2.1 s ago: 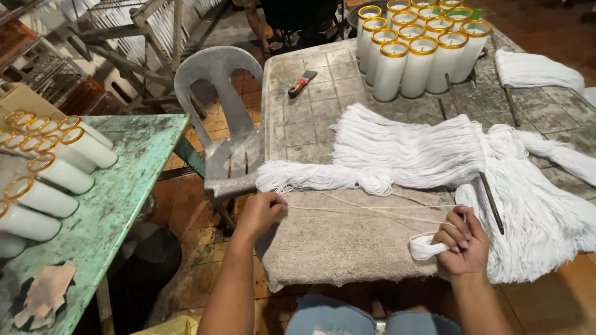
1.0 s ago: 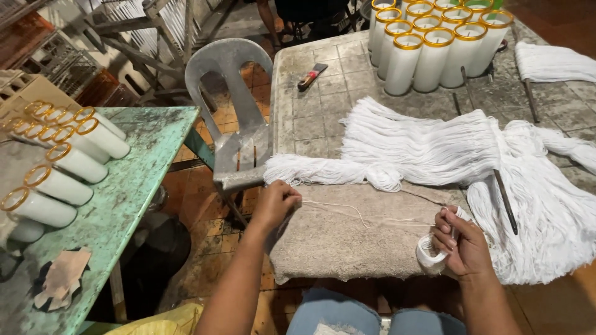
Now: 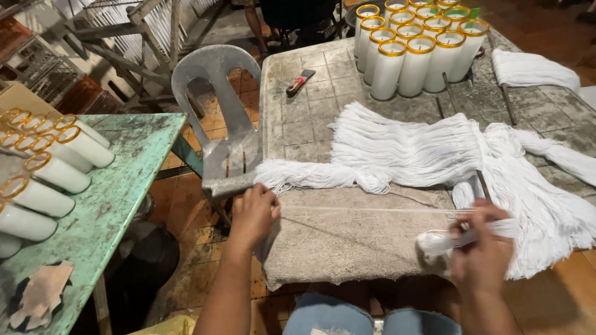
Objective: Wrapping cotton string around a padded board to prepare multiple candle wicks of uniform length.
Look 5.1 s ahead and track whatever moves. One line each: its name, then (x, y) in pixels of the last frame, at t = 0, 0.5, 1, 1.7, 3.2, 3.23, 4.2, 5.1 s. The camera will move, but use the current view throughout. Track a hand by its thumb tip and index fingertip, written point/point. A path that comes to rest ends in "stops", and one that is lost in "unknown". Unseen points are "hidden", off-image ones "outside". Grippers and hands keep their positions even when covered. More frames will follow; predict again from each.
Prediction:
bunch of knotted white wicks: (456, 239) (438, 243) (428, 260) (446, 259) (431, 252) (433, 252) (482, 209) (440, 227)
white cotton string: (363, 209) (321, 225) (316, 226) (370, 226) (373, 240) (373, 239) hidden hidden
left hand: (278, 212)/(278, 209) (380, 238)/(382, 229) (384, 243)/(383, 239) (377, 229)/(376, 224) (395, 243)/(398, 241) (396, 247)/(399, 241) (364, 191)/(363, 186) (360, 178)/(359, 168)
right hand: (470, 211)/(472, 212) (379, 233)/(379, 235) (372, 233)/(365, 235) (387, 230)/(389, 228) (412, 259)/(412, 280) (414, 258)/(412, 279) (434, 183)/(435, 162) (374, 190)/(377, 189)

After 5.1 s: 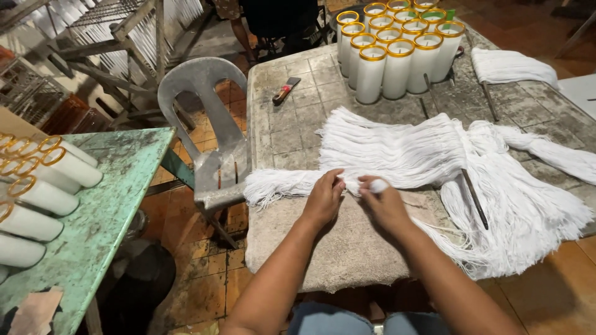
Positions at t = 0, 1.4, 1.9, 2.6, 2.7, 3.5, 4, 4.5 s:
bunch of knotted white wicks: (424, 226) (444, 222) (441, 267) (441, 261) (447, 258) (416, 250) (384, 275) (388, 269)
white cotton string: hidden (348, 229) (352, 225) (349, 232) (350, 229) (314, 256) (310, 253) (374, 240)
left hand: (345, 183)/(343, 173) (275, 223)/(277, 222) (277, 226)/(277, 228) (263, 245)/(262, 247) (261, 246)/(262, 248) (382, 250)/(383, 238) (383, 254)/(380, 251) (378, 244)/(377, 240)
right hand: (358, 193)/(361, 192) (423, 220)/(423, 223) (427, 214)/(427, 221) (433, 216)/(429, 237) (448, 216)/(437, 221) (386, 246)/(386, 242) (374, 242)/(367, 248) (387, 234)/(384, 234)

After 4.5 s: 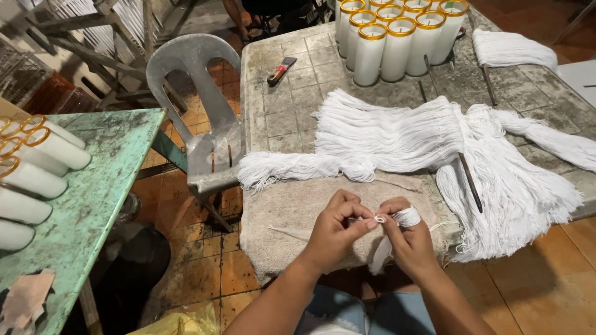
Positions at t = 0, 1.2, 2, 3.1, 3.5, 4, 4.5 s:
bunch of knotted white wicks: (384, 248) (496, 240) (437, 224) (455, 247) (457, 260) (459, 261) (466, 259)
white cotton string: hidden hidden hidden (403, 205) (368, 222) (369, 223) (376, 224)
left hand: (375, 223)/(374, 220) (366, 223)/(369, 221) (345, 174)/(345, 174) (349, 189)/(354, 193) (279, 204)/(278, 209) (292, 217)/(291, 217) (302, 211)/(300, 212)
right hand: (384, 214)/(381, 214) (536, 230)/(558, 233) (354, 179)/(352, 172) (454, 193)/(453, 198) (465, 218)/(463, 224) (466, 219)/(463, 226) (477, 216)/(479, 212)

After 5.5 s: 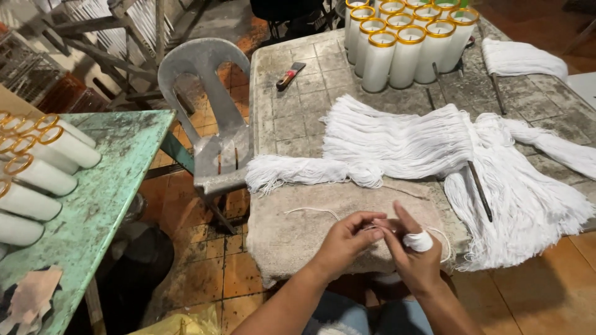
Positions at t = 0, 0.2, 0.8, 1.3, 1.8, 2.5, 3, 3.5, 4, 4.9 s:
bunch of knotted white wicks: (418, 242) (428, 240) (428, 238) (383, 260) (412, 229) (400, 238) (494, 258) (428, 231) (430, 228) (509, 232)
white cotton string: (333, 214) (332, 212) (331, 210) (328, 208) (376, 225) (378, 226) hidden hidden hidden hidden
left hand: (382, 235)/(385, 216) (378, 230)/(378, 228) (381, 230)/(381, 227) (384, 235)/(383, 232) (381, 227)/(379, 225) (382, 226)/(383, 222) (314, 202)/(317, 194) (354, 186)/(355, 177) (357, 178)/(357, 175) (356, 169)/(362, 163)
right hand: (383, 234)/(398, 203) (390, 229)/(406, 201) (387, 232)/(403, 200) (375, 230)/(366, 226) (389, 220)/(386, 219) (381, 249)/(368, 219) (534, 209)/(526, 193) (367, 180)/(367, 175) (364, 178)/(363, 172) (507, 195)/(496, 193)

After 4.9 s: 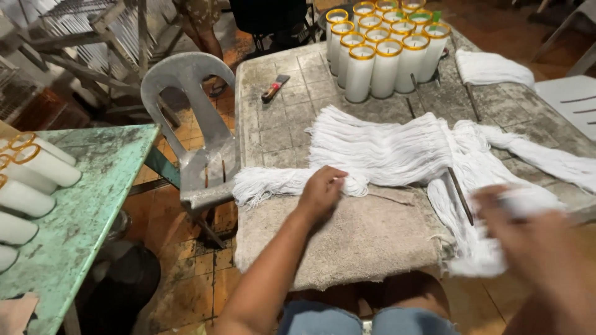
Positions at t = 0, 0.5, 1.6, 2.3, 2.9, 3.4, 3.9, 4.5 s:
bunch of knotted white wicks: (494, 237) (431, 213) (432, 262) (431, 256) (430, 219) (380, 230) (404, 247) (370, 272)
white cotton string: hidden (369, 222) (344, 227) (345, 227) (331, 245) (334, 245) (310, 245) (306, 242)
left hand: (344, 180)/(350, 174) (332, 217)/(335, 228) (266, 229)/(265, 232) (271, 238)/(266, 237) (290, 219)/(295, 210) (324, 235)/(324, 202) (367, 243)/(369, 230) (370, 252)/(370, 249)
right hand: (489, 201)/(479, 199) (408, 215)/(405, 218) (416, 214)/(416, 219) (426, 211)/(422, 209) (392, 224)/(395, 196) (355, 247)/(351, 222) (373, 242)/(374, 219) (359, 242)/(354, 245)

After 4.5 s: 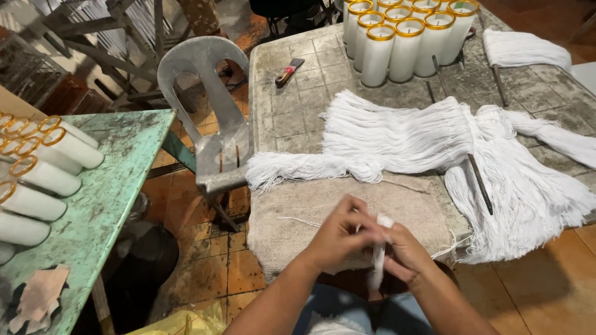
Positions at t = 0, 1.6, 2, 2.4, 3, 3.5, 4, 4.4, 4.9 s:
bunch of knotted white wicks: (378, 256) (477, 238) (466, 226) (445, 226) (442, 225) (445, 227) (445, 225) (444, 201) (477, 200)
white cotton string: (315, 224) (430, 225) hidden hidden hidden hidden hidden hidden hidden
left hand: (379, 236)/(378, 233) (376, 230)/(375, 232) (359, 180)/(358, 178) (361, 183)/(357, 180) (359, 176)/(356, 175) (362, 182)/(360, 179) (361, 175)/(359, 176) (353, 168)/(357, 163) (366, 164)/(379, 161)
right hand: (369, 227)/(363, 229) (509, 201)/(482, 174) (395, 171)/(393, 161) (375, 178)/(368, 169) (367, 178)/(365, 174) (372, 177)/(369, 173) (366, 181)/(366, 176) (459, 163)/(457, 160) (444, 203)/(436, 190)

